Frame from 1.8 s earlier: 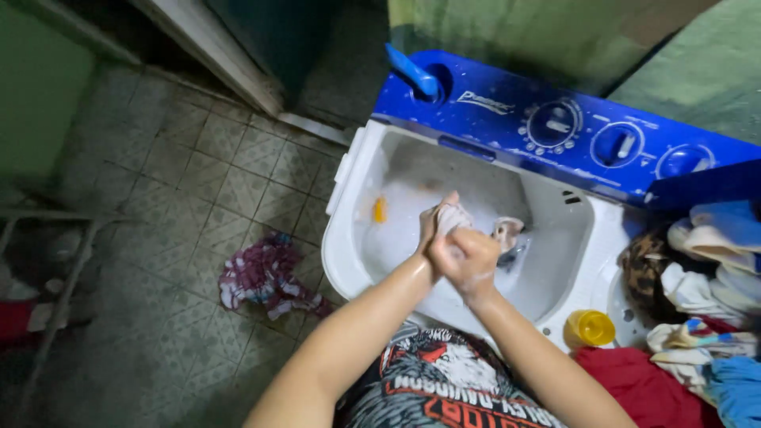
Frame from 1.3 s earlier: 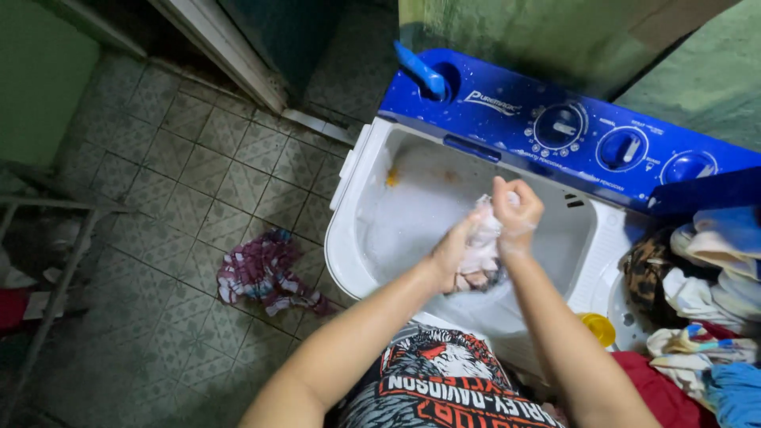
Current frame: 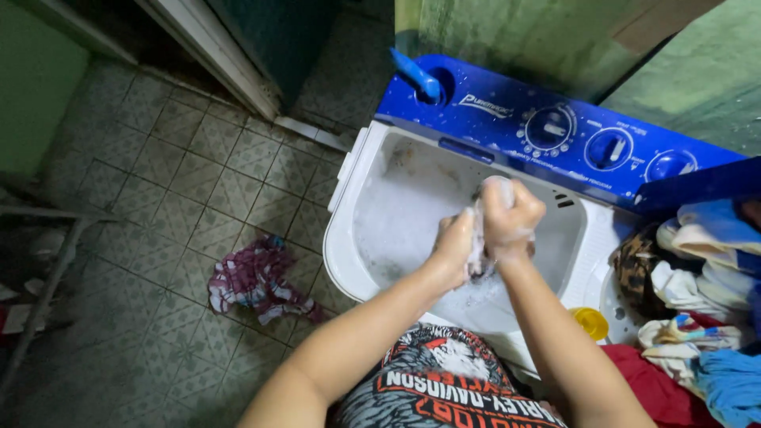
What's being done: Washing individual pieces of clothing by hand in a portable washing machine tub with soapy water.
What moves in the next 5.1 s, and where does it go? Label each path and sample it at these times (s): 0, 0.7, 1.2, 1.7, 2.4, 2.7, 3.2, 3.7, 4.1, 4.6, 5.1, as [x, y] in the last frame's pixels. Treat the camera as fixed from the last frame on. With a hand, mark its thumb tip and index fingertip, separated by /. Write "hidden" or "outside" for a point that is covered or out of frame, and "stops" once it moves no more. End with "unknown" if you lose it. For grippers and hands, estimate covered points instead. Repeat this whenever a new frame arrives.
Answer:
pale pink spotted garment: [480, 235] [491, 221] [462, 204] [468, 209] [470, 219] [493, 232] [445, 191] [459, 209] [463, 209] [463, 216] [533, 221]
left hand: [470, 208]/[486, 224] [475, 249]/[479, 238] [475, 175]/[479, 196] [492, 188]/[499, 199] [486, 197]/[492, 215] [496, 246]/[499, 239] [448, 178]/[459, 179] [468, 211]/[470, 214] [452, 198]/[469, 189] [455, 204]/[453, 190] [446, 206]/[457, 199]
right hand: [475, 197]/[481, 207] [578, 155]/[560, 151] [469, 178]/[478, 204] [457, 213]/[477, 237] [450, 225]/[467, 246] [540, 153]/[533, 173] [446, 236]/[461, 212] [448, 219]/[454, 220] [489, 213]/[484, 203] [503, 216]/[502, 224] [640, 218]/[611, 209]

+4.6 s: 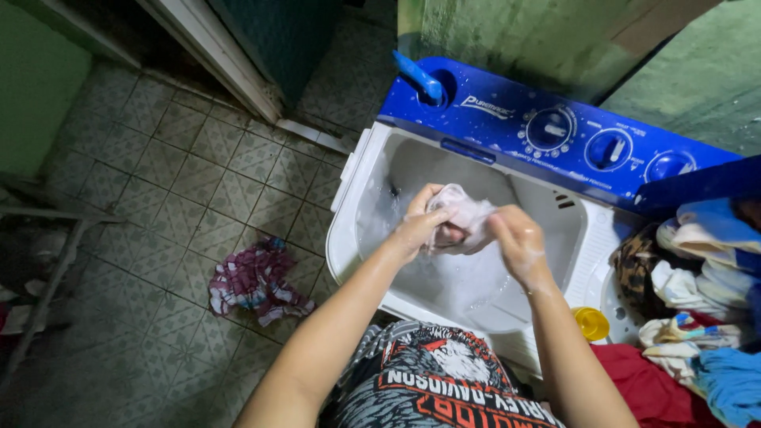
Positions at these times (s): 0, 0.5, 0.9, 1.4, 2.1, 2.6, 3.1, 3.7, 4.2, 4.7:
pale pink spotted garment: [460, 219] [530, 223] [468, 226] [460, 232] [456, 222] [448, 205] [483, 220] [463, 223] [464, 212] [450, 229]
left hand: [452, 207]/[450, 193] [443, 209]/[454, 202] [486, 213]/[493, 212] [465, 215]/[469, 214] [419, 209]/[431, 214] [440, 198]/[464, 196] [414, 213]/[409, 205] [467, 212]/[481, 214] [467, 217]/[472, 208] [451, 186]/[467, 191]
right hand: [500, 218]/[499, 226] [634, 220]/[605, 211] [486, 214]/[490, 228] [482, 210]/[480, 225] [523, 199]/[520, 205] [473, 233]/[471, 221] [565, 184]/[552, 186] [463, 217]/[468, 230] [486, 207]/[471, 203] [412, 265]/[416, 247]

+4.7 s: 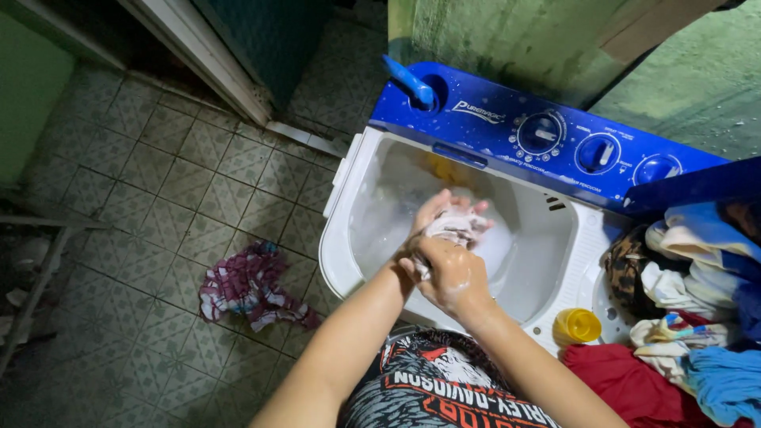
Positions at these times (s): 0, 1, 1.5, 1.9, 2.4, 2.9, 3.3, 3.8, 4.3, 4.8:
pale pink spotted garment: [449, 232] [458, 233] [449, 220] [468, 242] [456, 228] [426, 221] [453, 224] [479, 242] [483, 242] [459, 219]
small yellow plastic cup: [577, 327] [577, 327] [577, 327] [587, 290] [517, 245] [475, 225] [486, 208] [534, 244] [574, 319] [594, 332]
left hand: [449, 189]/[466, 193] [439, 204]/[438, 210] [429, 189]/[462, 179] [478, 229]/[498, 232] [490, 257]/[498, 237] [451, 237]/[463, 215] [462, 219]/[487, 223] [487, 242]/[510, 230] [474, 236]/[506, 214] [481, 202]/[476, 207]
right hand: [411, 267]/[416, 250] [463, 207]/[474, 199] [547, 305]/[557, 282] [551, 307]/[576, 287] [494, 275]/[498, 251] [537, 289]/[497, 249] [465, 277]/[466, 249] [512, 257]/[534, 224] [559, 320]/[572, 297] [469, 251]/[472, 235]

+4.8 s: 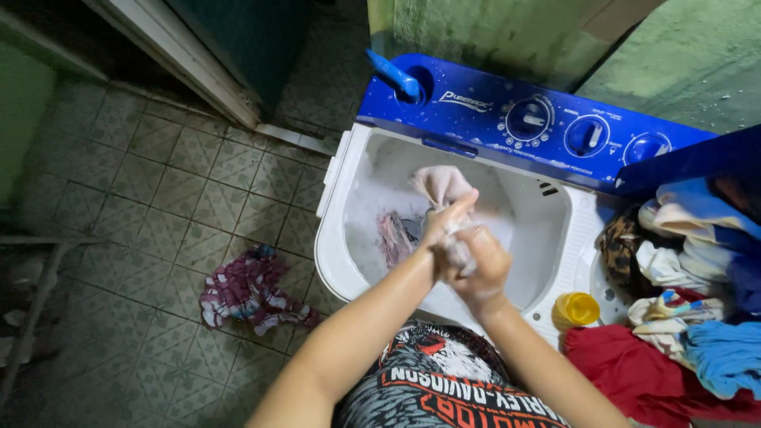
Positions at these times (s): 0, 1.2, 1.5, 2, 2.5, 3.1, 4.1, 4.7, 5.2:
pale pink spotted garment: [448, 214] [483, 229] [472, 224] [478, 234] [481, 217] [469, 210] [447, 218] [480, 207] [455, 216]
left hand: [469, 195]/[465, 201] [458, 208]/[467, 216] [474, 214]/[482, 224] [464, 213]/[481, 221] [414, 207]/[403, 194] [442, 205]/[470, 206] [451, 182]/[460, 185] [454, 182]/[458, 161] [455, 178]/[457, 188]
right hand: [459, 245]/[461, 229] [519, 208]/[483, 198] [466, 227]/[467, 229] [504, 192]/[499, 202] [545, 205]/[538, 195] [533, 202]/[531, 196] [433, 228]/[442, 229] [490, 191]/[501, 179] [456, 193]/[460, 188]

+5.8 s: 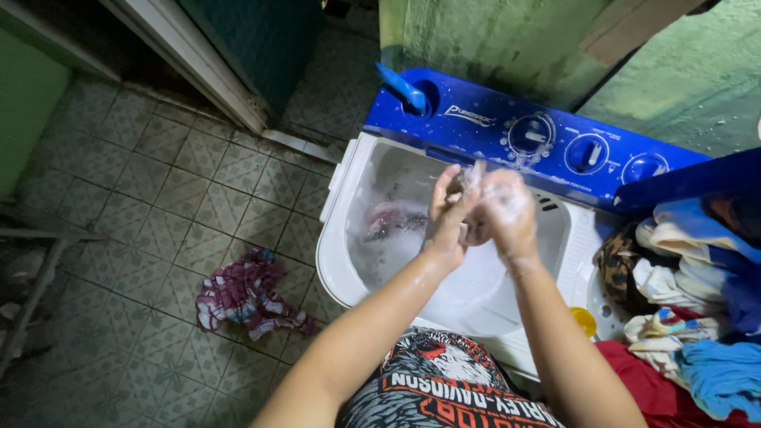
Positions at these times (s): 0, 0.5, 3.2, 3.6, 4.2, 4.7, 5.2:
pale pink spotted garment: [474, 202] [518, 237] [729, 326] hidden hidden hidden hidden
mauve and grey striped garment: [392, 221] [392, 221] hidden hidden hidden [438, 210] [526, 249]
left hand: [476, 199]/[468, 175] [539, 261]/[535, 228] [420, 252]/[421, 246] [406, 277]/[409, 273] [404, 276]/[407, 274] [415, 263]/[411, 248] [469, 219]/[488, 212]
right hand: [487, 199]/[495, 180] [492, 238]/[489, 179] [629, 291]/[641, 262] [425, 230]/[429, 214] [442, 289]/[440, 286] [478, 230]/[469, 229] [544, 241]/[558, 197]

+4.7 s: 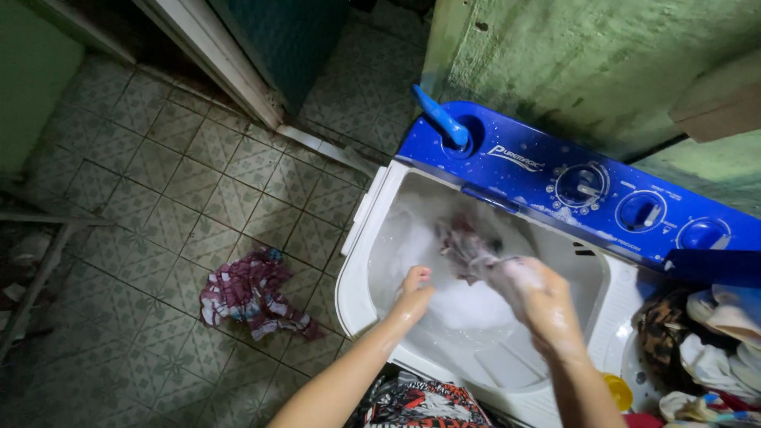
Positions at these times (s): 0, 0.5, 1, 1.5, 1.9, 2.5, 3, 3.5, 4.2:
mauve and grey striped garment: [476, 253] [589, 314] [489, 260] [505, 254] [535, 267] [506, 260] [456, 254] [496, 255] [476, 280]
left hand: [432, 287]/[427, 269] [507, 264]/[527, 256] [473, 235]/[484, 238] [453, 251]/[457, 235] [493, 260]/[497, 257] [528, 310]/[534, 261] [385, 228]/[395, 219] [498, 292]/[493, 275] [500, 277]/[501, 282]
right hand: [512, 270]/[501, 267] [601, 307]/[622, 259] [505, 268]/[509, 253] [563, 263]/[556, 255] [585, 264]/[608, 255] [508, 284]/[486, 259] [546, 265]/[540, 256] [525, 259]/[528, 241] [496, 249]/[488, 250]

